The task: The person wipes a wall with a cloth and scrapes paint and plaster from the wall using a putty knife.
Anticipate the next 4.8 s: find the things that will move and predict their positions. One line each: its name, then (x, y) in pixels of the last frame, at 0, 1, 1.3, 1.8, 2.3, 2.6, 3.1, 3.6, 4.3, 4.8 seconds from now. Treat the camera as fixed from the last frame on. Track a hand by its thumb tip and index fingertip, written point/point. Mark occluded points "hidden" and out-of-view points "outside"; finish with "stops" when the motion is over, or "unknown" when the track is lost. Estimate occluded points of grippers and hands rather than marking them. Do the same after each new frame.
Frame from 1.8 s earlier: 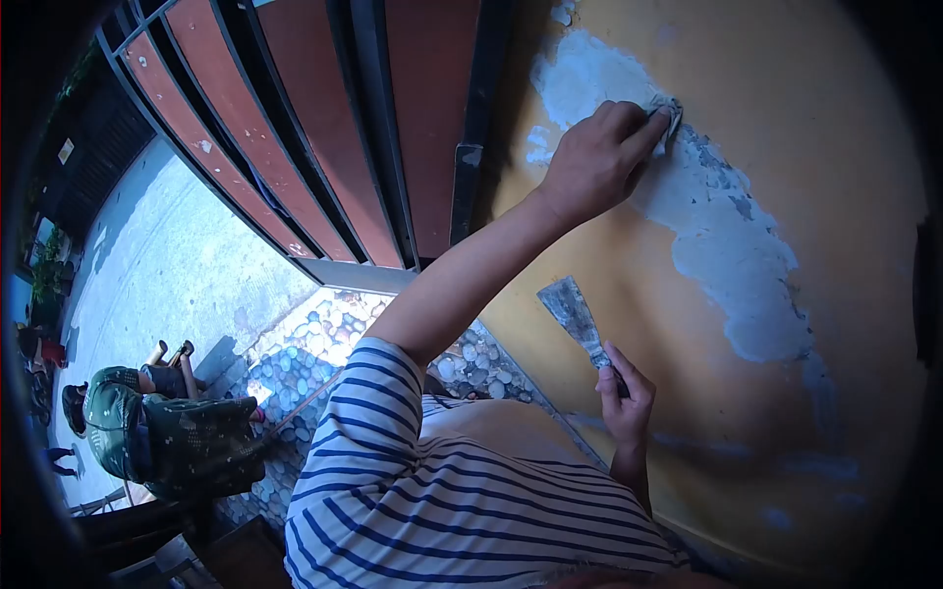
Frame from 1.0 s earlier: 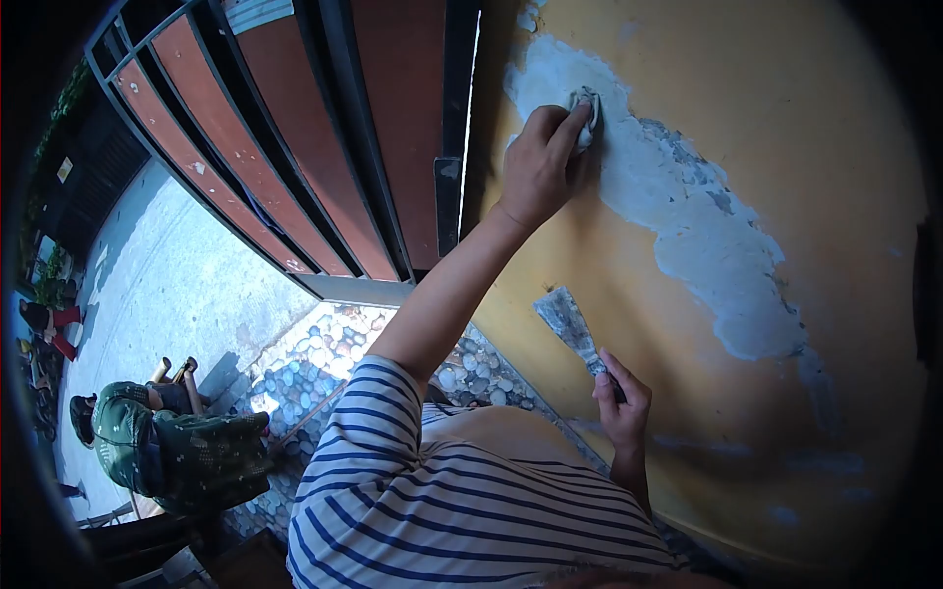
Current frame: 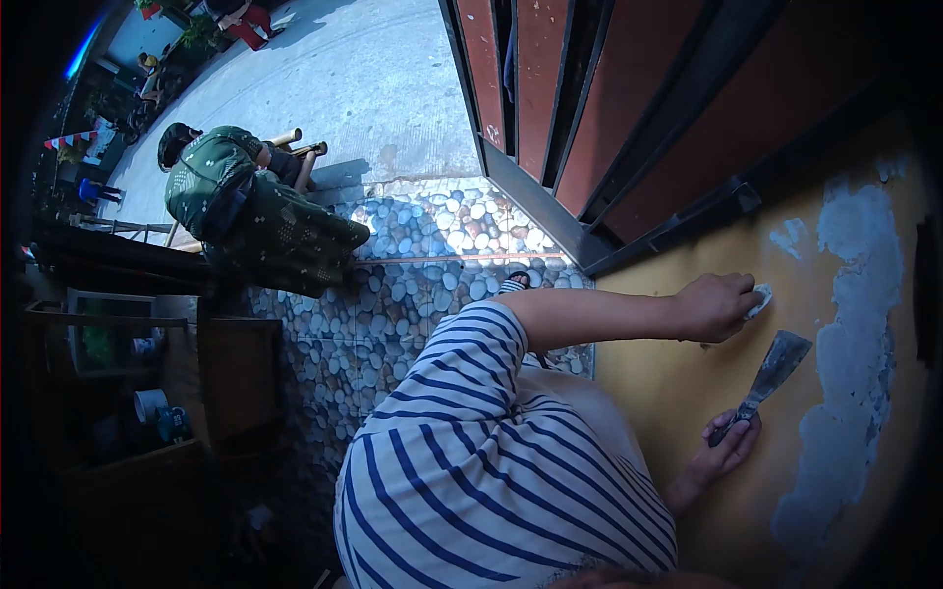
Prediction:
crumpled white cloth: (757, 302) (691, 295) (676, 305) (651, 285) (648, 278) (649, 279) (649, 279) (646, 284) (637, 280) (648, 295)
putty knife with dark handle: (762, 386) (795, 362) (846, 404) (881, 362) (886, 291) (863, 240) (845, 287) (835, 313) (816, 345) (803, 395)
left hand: (739, 320)/(756, 301) (684, 288)/(704, 279) (675, 297)/(696, 291) (651, 278)/(671, 271) (648, 269)/(666, 261) (650, 272)/(668, 263) (648, 271)/(666, 262) (645, 278)/(662, 268) (636, 273)/(654, 264) (649, 288)/(665, 283)
right hand: (745, 421)/(740, 404) (776, 422)/(792, 408) (818, 458)/(825, 458) (864, 413)/(868, 422) (885, 342)/(888, 351) (863, 275)/(870, 285) (842, 324)/(851, 334) (829, 347)/(837, 355) (800, 386)/(816, 382) (780, 432)/(793, 430)

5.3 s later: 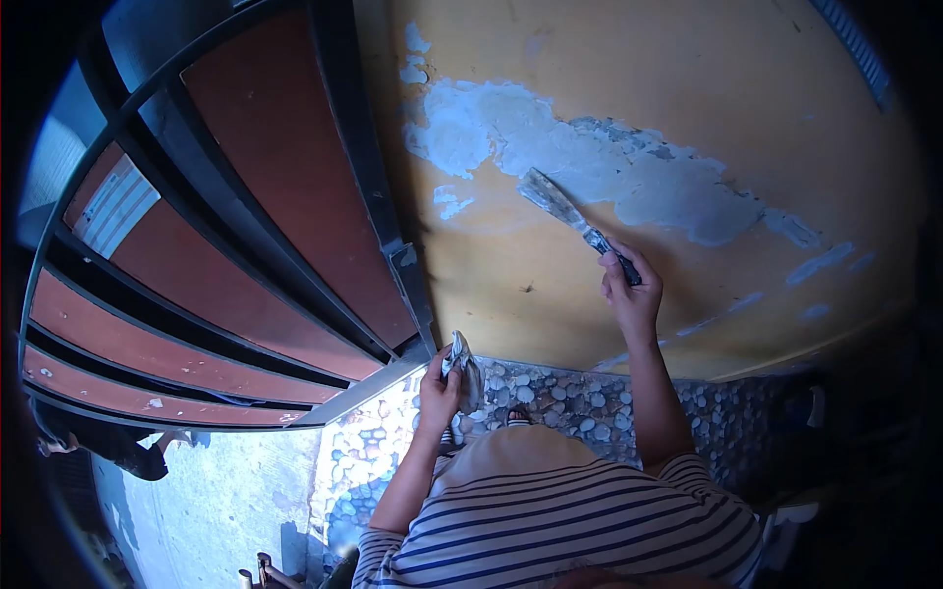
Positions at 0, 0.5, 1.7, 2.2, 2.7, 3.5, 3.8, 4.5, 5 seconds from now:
crumpled white cloth: (464, 368) (467, 372) (476, 369) (470, 370) (477, 370) (469, 371) (472, 368) (503, 353) (508, 358)
putty knife with dark handle: (579, 224) (613, 216) (663, 189) (641, 187) (624, 183) (607, 166) (592, 158) (690, 270) (731, 208)
left hand: (457, 366)/(453, 346) (459, 369)/(457, 350) (469, 365)/(468, 344) (463, 365)/(460, 345) (468, 366)/(467, 347) (463, 369)/(462, 350) (465, 367)/(464, 346) (490, 343)/(491, 326) (500, 350)/(499, 332)
right hand: (605, 256)/(605, 242) (649, 256)/(648, 241) (703, 227)/(708, 218) (677, 224)/(681, 215) (664, 225)/(665, 216) (648, 208)/(650, 199) (633, 198)/(635, 189) (724, 299)/(723, 289) (765, 238)/(764, 226)

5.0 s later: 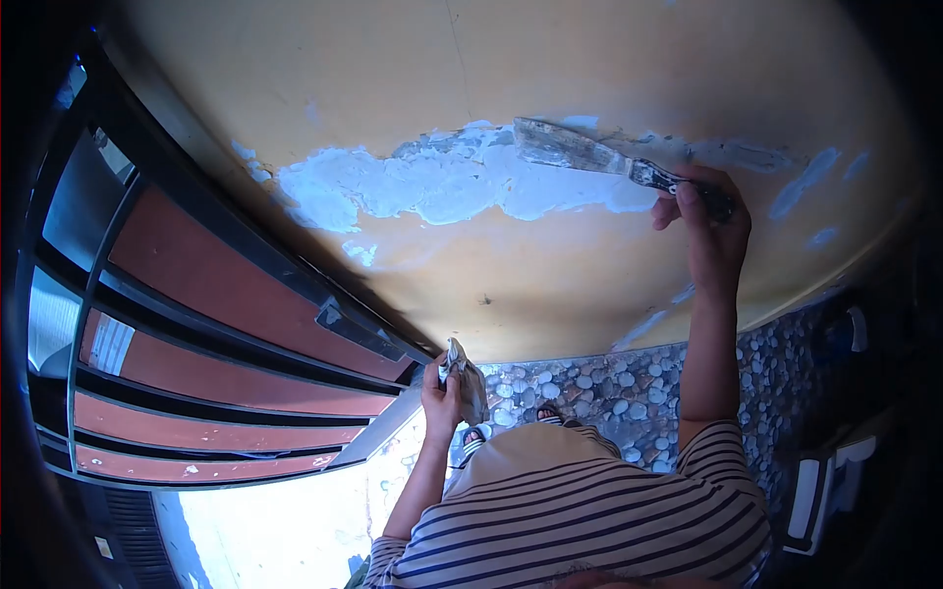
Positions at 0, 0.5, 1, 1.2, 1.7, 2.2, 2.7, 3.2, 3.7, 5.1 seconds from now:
crumpled white cloth: (464, 378) (457, 384) (454, 389) (444, 393) (443, 396) (440, 397) (444, 397) (449, 390) (455, 388) (445, 391)
putty knife with dark handle: (619, 165) (569, 222) (526, 229) (536, 229) (503, 241) (511, 241) (562, 230) (573, 215) (569, 216) (503, 236)
left hand: (454, 373)/(451, 355) (445, 379)/(441, 363) (445, 385)/(439, 367) (433, 388)/(429, 373) (434, 393)/(428, 376) (432, 393)/(425, 375) (434, 392)/(429, 377) (441, 385)/(436, 369) (443, 382)/(438, 367) (435, 385)/(430, 370)
right hand: (678, 186)/(677, 169) (617, 232)/(616, 216) (569, 244)/(569, 228) (578, 247)/(579, 230) (544, 260)/(546, 243) (550, 261)/(552, 244) (605, 250)/(609, 233) (621, 234)/(625, 216) (612, 232)/(616, 215) (546, 254)/(549, 239)

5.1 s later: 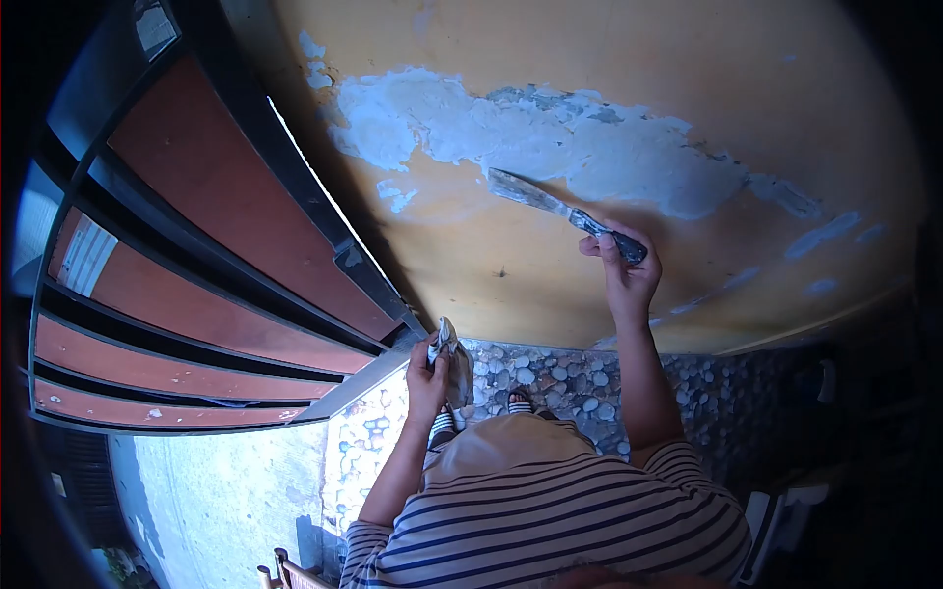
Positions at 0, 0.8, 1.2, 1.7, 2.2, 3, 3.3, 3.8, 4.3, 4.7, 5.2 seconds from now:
crumpled white cloth: (452, 359) (428, 254) (573, 191) (500, 188) (465, 335) (447, 390) (458, 380) (454, 382) (461, 377) stops
putty knife with dark handle: (564, 211) (587, 295) (640, 312) (648, 316) (630, 203) (615, 152) (606, 144) (598, 144) (572, 154) (546, 164) (577, 154)
left hand: (444, 351)/(440, 335) (428, 251)/(408, 241) (571, 213)/(571, 187) (509, 207)/(497, 183) (465, 331)/(454, 322) (441, 379)/(430, 374) (452, 371)/(441, 365) (445, 373)/(435, 367) (454, 367)/(444, 362) stops
right hand: (604, 238)/(609, 225) (619, 310)/(621, 298) (669, 326)/(669, 314) (687, 333)/(685, 322) (682, 224)/(681, 205) (671, 160)/(681, 144) (658, 153)/(673, 137) (650, 147)/(667, 132) (624, 158)/(640, 142) (593, 168)/(610, 151) (629, 159)/(647, 143)

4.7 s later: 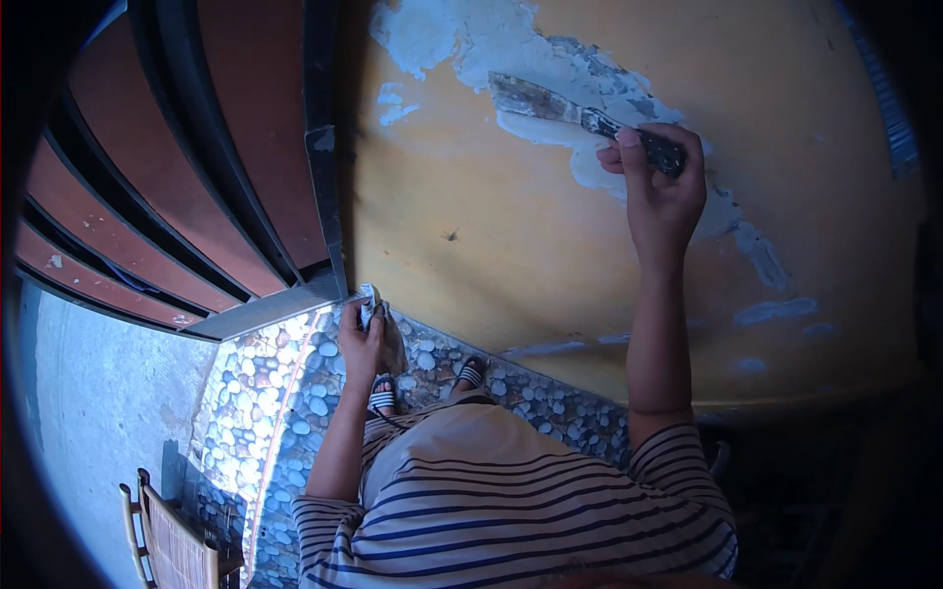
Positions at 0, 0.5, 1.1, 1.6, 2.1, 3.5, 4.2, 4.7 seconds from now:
putty knife with dark handle: (581, 116) (614, 119) (557, 109) (596, 68) (577, 58) (588, 46) (593, 40) (604, 49)
right hand: (626, 136)/(644, 131) (663, 142)/(680, 139) (606, 126)/(626, 124) (653, 88)/(673, 88) (639, 75)/(659, 78) (641, 52)/(662, 54) (655, 57)/(676, 63) (662, 64)/(684, 71)

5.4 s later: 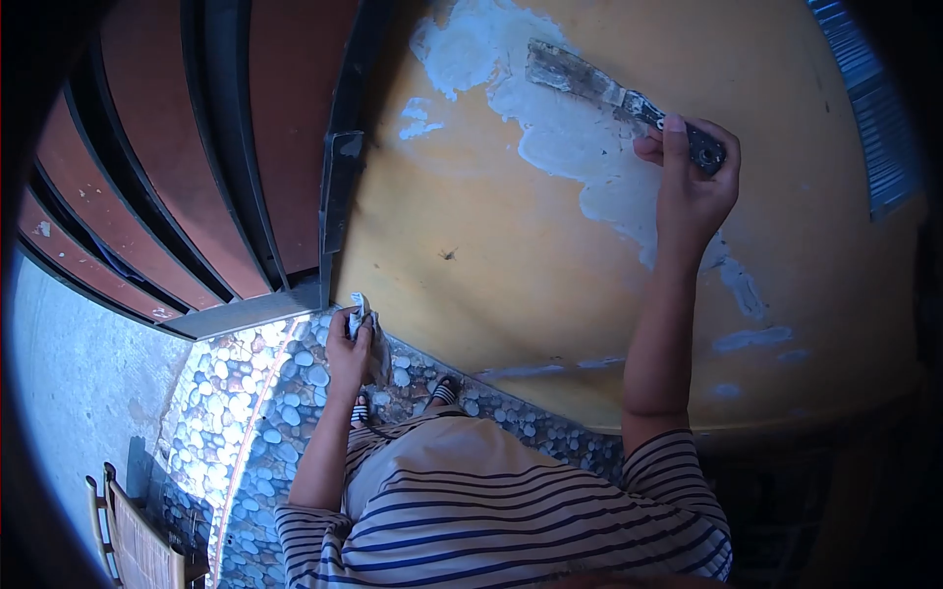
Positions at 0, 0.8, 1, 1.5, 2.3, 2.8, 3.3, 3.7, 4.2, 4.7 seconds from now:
crumpled white cloth: (368, 334) (392, 298) (387, 302) (402, 297) (492, 35) (483, 146) (436, 246) (410, 309) (394, 277) (396, 278)
putty knife with dark handle: (620, 99) (484, 287) (522, 271) (513, 283) (561, 349) (593, 290) (608, 163) (615, 153) (616, 154) (605, 142)
left hand: (367, 320)/(357, 313) (355, 271)/(365, 258) (363, 271)/(375, 258) (381, 262)/(391, 245) (498, 51)/(491, 29) (482, 164)/(487, 139) unknown
right hand: (669, 117)/(683, 122) (493, 303)/(500, 278) (522, 291)/(536, 269) (521, 314)/(531, 295) (577, 374)/(585, 362) (622, 330)/(626, 327) (624, 214)/(629, 195) (632, 200)/(639, 177) (630, 199)/(640, 180) (622, 192)/(631, 174)

